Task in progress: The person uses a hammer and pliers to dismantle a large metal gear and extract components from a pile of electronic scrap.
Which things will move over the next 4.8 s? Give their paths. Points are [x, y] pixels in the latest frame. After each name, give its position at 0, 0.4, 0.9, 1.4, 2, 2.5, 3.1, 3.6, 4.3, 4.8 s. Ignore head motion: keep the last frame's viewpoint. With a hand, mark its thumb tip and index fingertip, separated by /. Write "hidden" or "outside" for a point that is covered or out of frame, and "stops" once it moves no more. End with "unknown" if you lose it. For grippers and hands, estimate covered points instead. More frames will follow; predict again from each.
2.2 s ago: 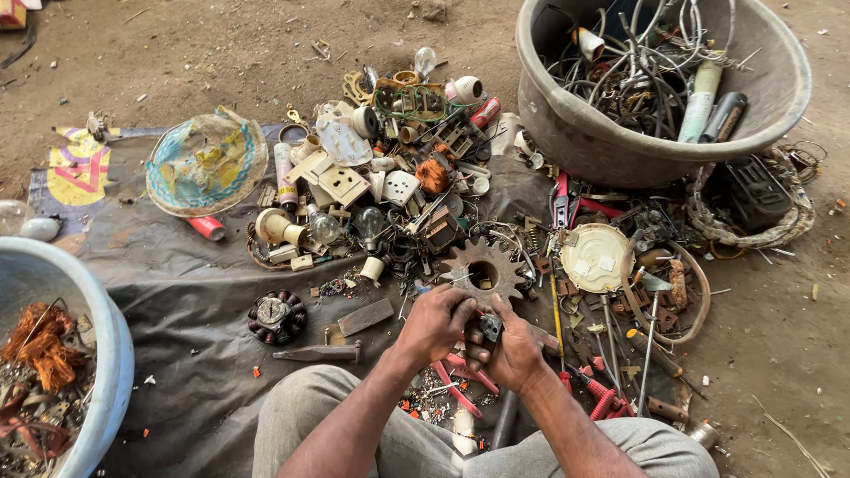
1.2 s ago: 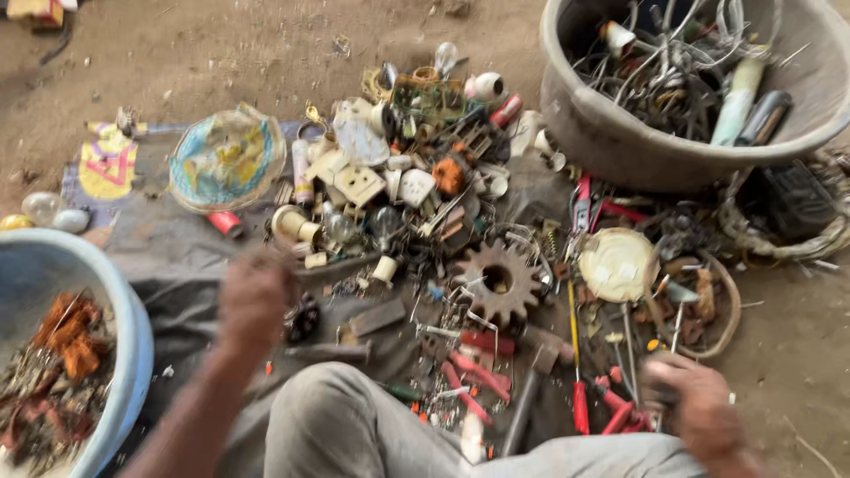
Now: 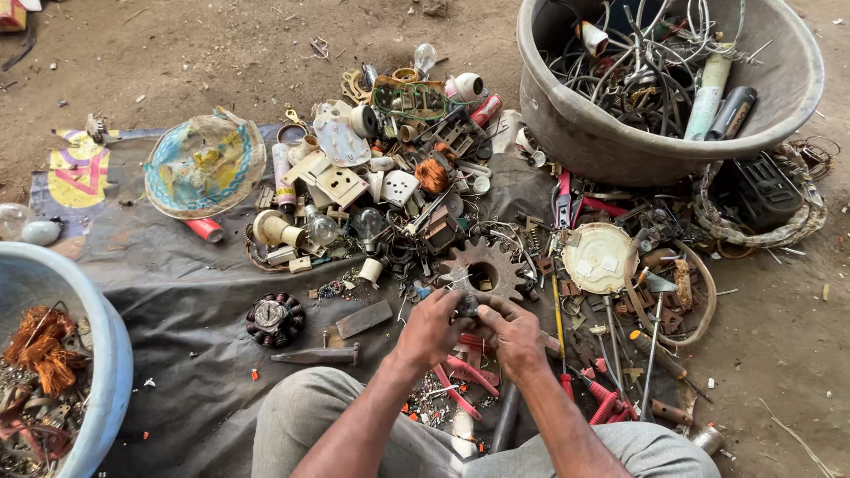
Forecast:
metal-handled hammer: [510, 398] [519, 374] [522, 374] [533, 339] [481, 321] [478, 321] [473, 320] [487, 317] [509, 324] [511, 324]
small metal electrical component: [467, 304] [446, 288] [453, 289] [455, 286] [449, 285] [451, 288] [449, 292] [455, 294] hidden hidden
left hand: [465, 320]/[463, 295] [444, 303]/[446, 274] [431, 307]/[449, 274] [436, 304]/[452, 275] [441, 299]/[454, 278] [436, 300]/[454, 275] [436, 307]/[457, 277] [440, 302]/[459, 282] [433, 299]/[427, 299] [438, 309]/[442, 313]
right hand: [486, 309]/[477, 299] [505, 354]/[520, 346] [513, 379]/[533, 362] [521, 363]/[548, 336] [488, 352]/[505, 309] [484, 349]/[502, 311] [480, 349]/[496, 308] [486, 348]/[507, 309] [498, 348]/[521, 328] [496, 345]/[518, 337]

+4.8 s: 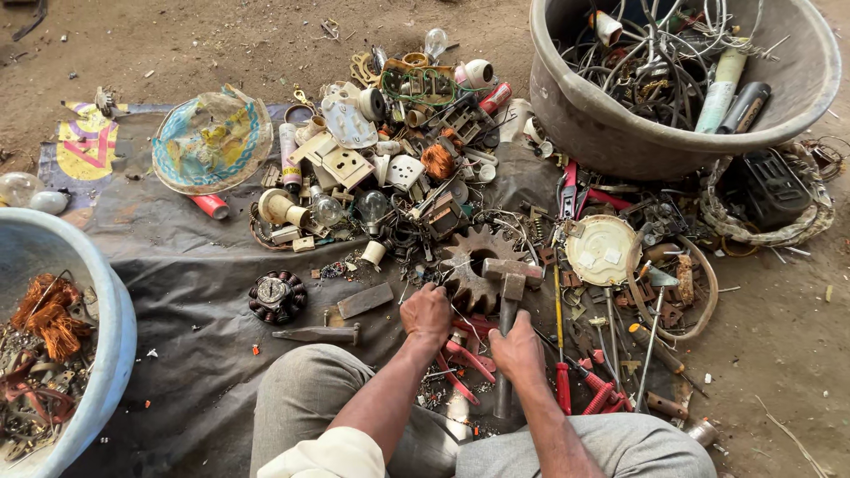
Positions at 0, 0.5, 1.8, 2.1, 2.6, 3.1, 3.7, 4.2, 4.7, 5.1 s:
small part with red wire: hidden hidden [368, 243] [376, 244] [407, 251] [413, 226] [392, 215] [468, 286] hidden hidden
left hand: [437, 294]/[441, 298] [455, 292]/[452, 285] [360, 232]/[357, 221] [368, 232]/[363, 218] [397, 235]/[397, 223] [399, 228]/[398, 224] [382, 219]/[384, 219] [440, 256]/[443, 255] [411, 234]/[408, 233] [429, 273]/[431, 265]
right hand: [493, 331]/[515, 324] [495, 341]/[521, 330] [425, 279]/[432, 276] [437, 291]/[442, 288] [502, 372]/[499, 346] [513, 398]/[502, 385] [457, 326]/[441, 316] [491, 283]/[486, 280] [589, 342]/[588, 320] [481, 330]/[493, 315]

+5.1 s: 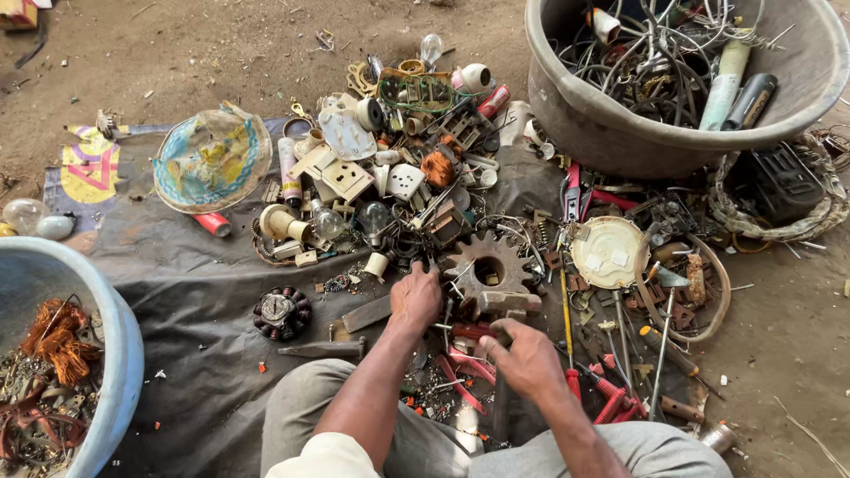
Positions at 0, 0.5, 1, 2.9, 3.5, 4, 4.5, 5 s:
metal-handled hammer: [506, 356] [506, 356] [506, 356] [506, 356] [506, 356] [506, 356] [506, 334] [502, 338]
small metal electrical component: hidden hidden [475, 320] [458, 270] [407, 258] [470, 278] [468, 277] [463, 279]
left hand: [432, 284]/[433, 276] [427, 292]/[430, 296] [478, 327]/[478, 324] [444, 252]/[455, 252] [394, 237]/[402, 234] [457, 273]/[465, 277] [459, 269]/[459, 268] [450, 278]/[455, 276]
right hand: [485, 342]/[498, 325] [475, 345]/[485, 325] [486, 315]/[476, 311] [469, 321]/[469, 303] [506, 308]/[497, 310] [497, 303]/[497, 266] [519, 318]/[521, 294] [492, 338]/[494, 345]

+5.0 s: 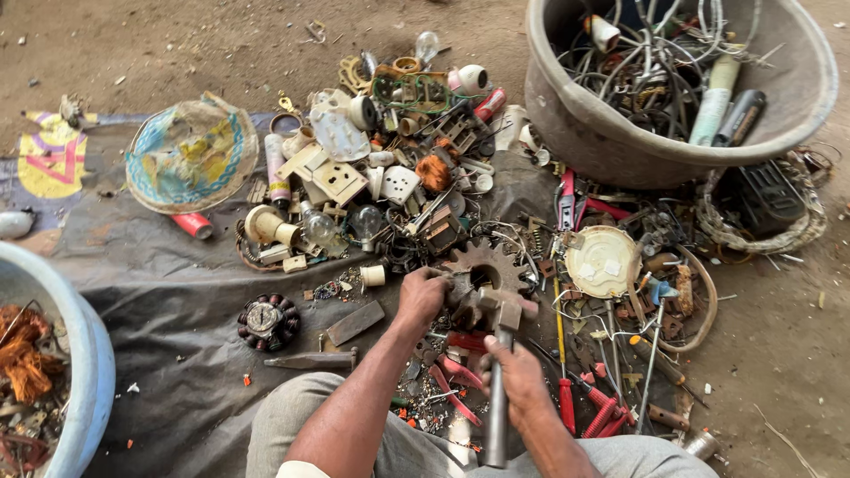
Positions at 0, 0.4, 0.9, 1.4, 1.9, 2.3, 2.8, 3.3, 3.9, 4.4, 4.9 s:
metal-handled hammer: [502, 349] [494, 295] [474, 296] [475, 289] [482, 285] [479, 289] [484, 293] [479, 294] [483, 291] stops
small metal electrical component: [457, 283] [456, 285] [453, 285] [455, 285] [458, 282] [460, 282] [456, 283] [447, 283] [437, 281] [439, 282] [430, 284]
left hand: [444, 281]/[449, 279] [442, 286]/[452, 291] [440, 285]/[448, 294] [440, 285]/[448, 295] [442, 285]/[452, 295] [441, 283]/[447, 295] [439, 284]/[449, 294] [429, 278]/[427, 291] [416, 277]/[416, 290] [414, 275]/[412, 286] [408, 284]/[407, 290]
right hand: [488, 344]/[489, 351] [488, 318]/[499, 303] [483, 311]/[495, 295] [482, 307]/[494, 283] [486, 310]/[493, 291] [483, 314]/[491, 295] [486, 311]/[495, 298] [486, 309]/[494, 296] [486, 311]/[496, 302] [484, 307]/[494, 303] [490, 312]/[500, 296]

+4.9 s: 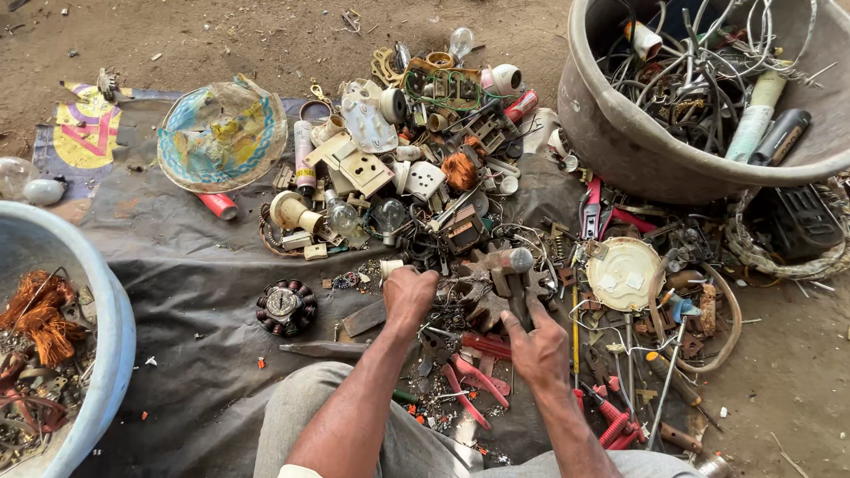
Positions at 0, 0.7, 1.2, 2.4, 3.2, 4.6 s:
small metal electrical component: [448, 284] [459, 274] [462, 278] [472, 286] stops
left hand: [425, 283]/[424, 288] [448, 274]/[447, 277] [459, 259]/[465, 268] [448, 287]/[440, 267] [445, 286]/[434, 263] [464, 284]/[464, 278]

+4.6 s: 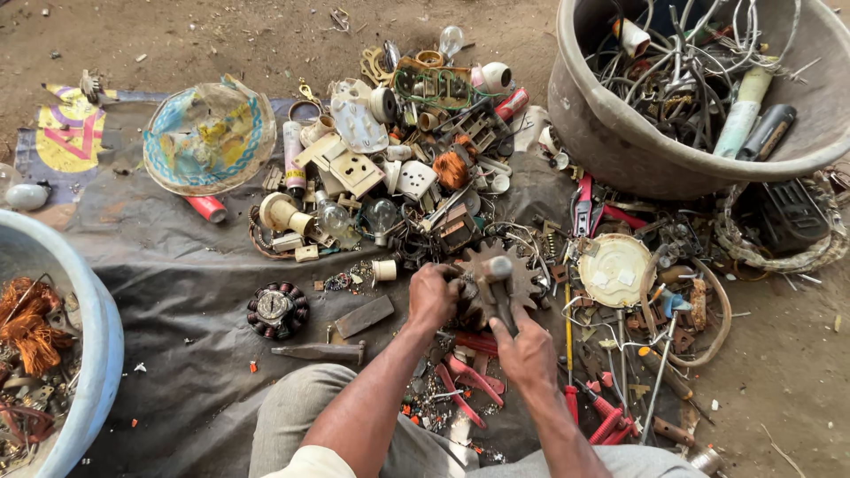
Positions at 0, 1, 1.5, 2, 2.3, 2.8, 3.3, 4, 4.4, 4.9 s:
metal-handled hammer: [501, 300] [499, 294] [512, 291] [524, 294] [507, 306] [530, 307] [541, 313] [539, 307] [535, 306] [507, 318]
small metal electrical component: [465, 285] [465, 284] [464, 284] [466, 283] [471, 281] [511, 287] [473, 281] outside hidden hidden
left hand: [456, 281]/[456, 274] [452, 289]/[449, 270] [447, 287]/[447, 271] [451, 285]/[450, 269] [466, 285]/[469, 274] [507, 286]/[509, 281] [474, 291]/[471, 286] [823, 71]/[778, 104] [467, 289]/[467, 289] [466, 295]/[465, 289]
right hand: [499, 319]/[511, 300] [494, 314]/[503, 295] [502, 314]/[508, 296] [513, 310]/[516, 297] [499, 321]/[502, 311] [527, 307]/[521, 304] [540, 308]/[533, 308] [537, 298]/[530, 299] [537, 297]/[527, 302] [504, 336]/[521, 307]

